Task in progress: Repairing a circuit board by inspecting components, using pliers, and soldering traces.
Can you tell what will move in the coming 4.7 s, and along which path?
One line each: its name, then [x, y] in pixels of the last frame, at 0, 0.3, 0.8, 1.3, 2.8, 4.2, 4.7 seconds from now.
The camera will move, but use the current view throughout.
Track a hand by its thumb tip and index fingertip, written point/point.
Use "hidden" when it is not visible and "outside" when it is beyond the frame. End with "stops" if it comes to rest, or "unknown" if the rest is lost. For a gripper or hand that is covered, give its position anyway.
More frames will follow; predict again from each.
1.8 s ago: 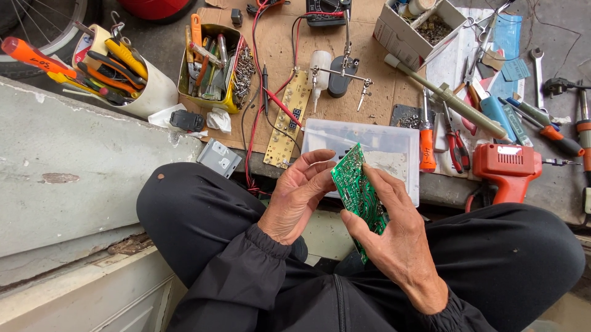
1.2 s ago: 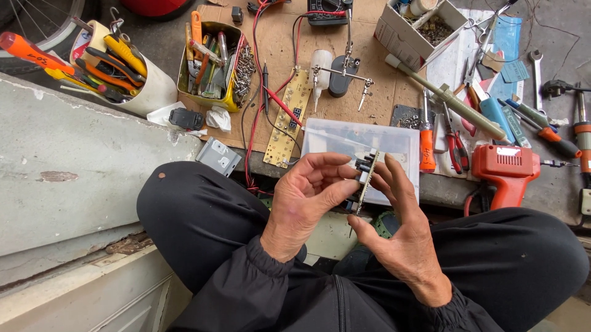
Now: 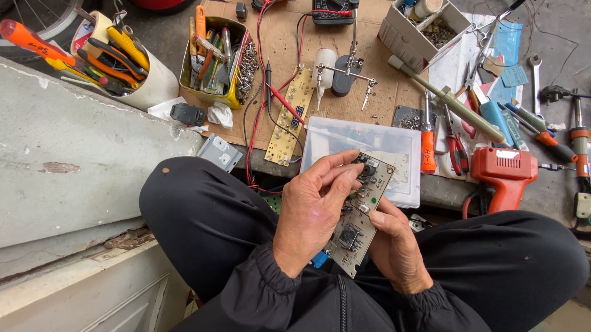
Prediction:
green circuit board with blue connector: [356, 214] [356, 213] [355, 213] [357, 212] [356, 206] [375, 185] [377, 188]
left hand: [355, 172]/[360, 153] [353, 168]/[357, 152] [348, 167]/[354, 150] [352, 167]/[357, 150] [342, 169]/[349, 160] [378, 177]/[384, 164] [378, 178]/[384, 165]
right hand: [373, 215]/[352, 187] [374, 210]/[350, 185] [374, 208]/[351, 182] [376, 208]/[350, 186] [382, 196]/[366, 183] [390, 165]/[391, 162] [395, 167]/[394, 162]

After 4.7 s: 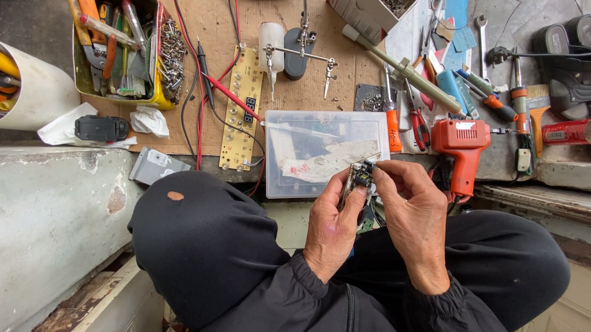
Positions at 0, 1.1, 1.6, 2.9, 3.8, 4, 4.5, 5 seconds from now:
green circuit board with blue connector: [361, 197] [364, 194] [367, 194] [374, 181] [377, 182] [377, 184] [380, 188] [382, 190]
left hand: [362, 187]/[364, 169] [367, 183]/[367, 163] [369, 171]/[369, 158] [380, 170]/[374, 160] [384, 171]/[378, 160] [386, 171]/[381, 158] [389, 171]/[381, 159] [393, 167]/[387, 155]
right hand: [378, 173]/[376, 167] [379, 170]/[380, 161] [379, 164]/[378, 155] [386, 159]/[381, 156] [386, 161]/[384, 156] [386, 162]/[384, 157] [390, 166]/[388, 163] [389, 165]/[388, 162]

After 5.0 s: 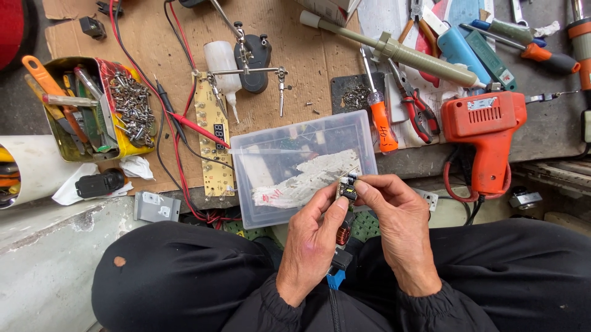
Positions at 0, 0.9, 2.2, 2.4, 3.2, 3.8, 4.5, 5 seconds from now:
green circuit board with blue connector: [344, 222] [344, 226] [343, 226] [340, 227] [312, 261] [286, 297] [287, 305] [287, 302]
left hand: [345, 201]/[350, 178] [346, 205]/[346, 179] [336, 204]/[335, 173] [331, 200]/[334, 175] [264, 231]/[273, 190] [244, 267]/[258, 239] [247, 276]/[262, 248] [249, 274]/[263, 244]
right hand: [357, 186]/[358, 181] [359, 187]/[356, 184] [355, 210]/[348, 176] [340, 221]/[343, 175] [326, 238]/[312, 201] [303, 273]/[289, 229] [309, 281]/[291, 241] [308, 282]/[291, 240]

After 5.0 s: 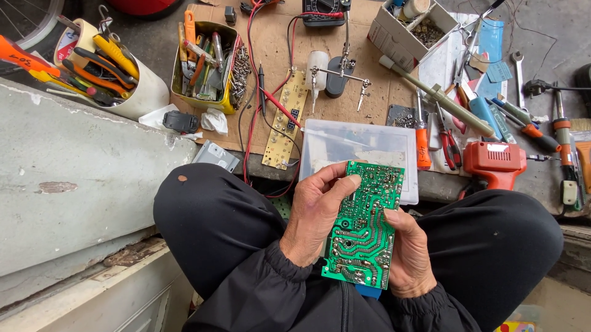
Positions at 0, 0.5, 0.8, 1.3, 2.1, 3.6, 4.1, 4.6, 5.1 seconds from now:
green circuit board with blue connector: [364, 224] [365, 225] [366, 226] [368, 222] [368, 218] [364, 216] [357, 212] [352, 207] [352, 205]
left hand: [358, 178]/[364, 168] [360, 180]/[366, 168] [360, 181]/[368, 168] [360, 178]/[365, 178] [360, 175]/[363, 171] [350, 174]/[355, 172] [347, 174]/[346, 175] [351, 176]/[353, 172] [364, 179]/[358, 170]
right hand: [384, 212]/[365, 188] [385, 215]/[366, 186] [386, 214]/[367, 186] [388, 210]/[372, 189] [386, 206]/[371, 185] [380, 201]/[371, 175] [372, 196]/[363, 173] [363, 191]/[356, 173] [363, 191]/[361, 169]

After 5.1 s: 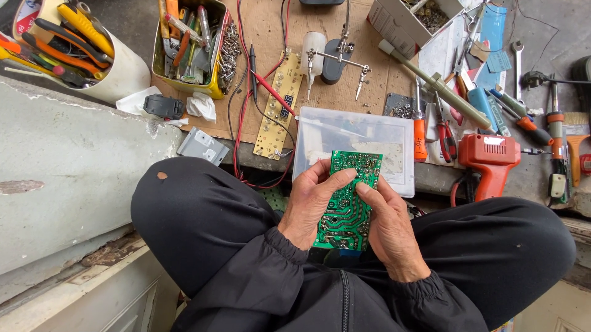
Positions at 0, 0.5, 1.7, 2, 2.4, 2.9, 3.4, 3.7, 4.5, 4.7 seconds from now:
green circuit board with blue connector: [349, 200] [347, 200] [344, 200] [343, 201] [335, 199] [317, 201] [321, 191] [330, 181] [338, 177] [338, 177]
orange-red soldering gun: [489, 156] [489, 156] [489, 156] [489, 156] [489, 156] [495, 152] [542, 143] [467, 112] [458, 110] [457, 111]
left hand: [365, 176]/[358, 165] [356, 174]/[351, 166] [352, 171]/[347, 165] [351, 170]/[346, 165] [336, 166]/[336, 159] [314, 168]/[310, 160] [319, 161]/[316, 157] [329, 151]/[326, 149] [337, 152]/[334, 148] [336, 152]/[334, 150]
right hand: [361, 185]/[359, 162] [359, 185]/[356, 164] [353, 184]/[350, 165] [352, 184]/[348, 166] outside [487, 170]/[502, 166] [488, 148]/[488, 150] [440, 128]/[440, 121] [431, 128]/[432, 128] [430, 129]/[431, 128]

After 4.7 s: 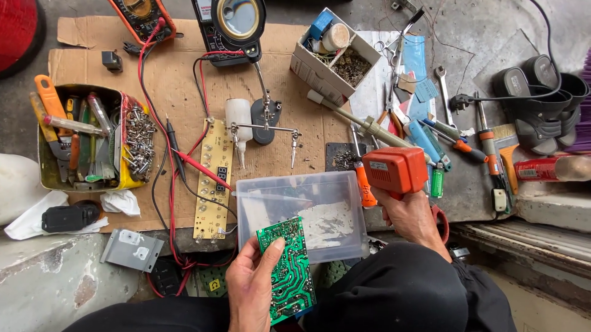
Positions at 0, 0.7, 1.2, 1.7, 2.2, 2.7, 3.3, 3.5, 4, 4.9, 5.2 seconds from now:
orange-red soldering gun: [395, 172] [394, 172] [393, 172] [396, 173] [399, 178] [495, 217] [388, 305] [374, 303] [365, 301] [360, 302] [359, 302]
left hand: [279, 242]/[279, 235] [280, 242]/[280, 233] [280, 242]/[279, 234] [280, 242]/[279, 232] [279, 242]/[279, 231] [283, 242]/[286, 235] [284, 244]/[286, 244] [285, 244]/[286, 239] stops
right hand: [373, 189]/[375, 183] [373, 190]/[374, 187] [372, 190]/[371, 186] [374, 193]/[376, 186] [375, 195]/[376, 189] [485, 192]/[475, 226] [340, 305]/[374, 266] [337, 302]/[341, 324] [331, 302]/[334, 316] [327, 304]/[329, 313] [327, 304]/[330, 321]

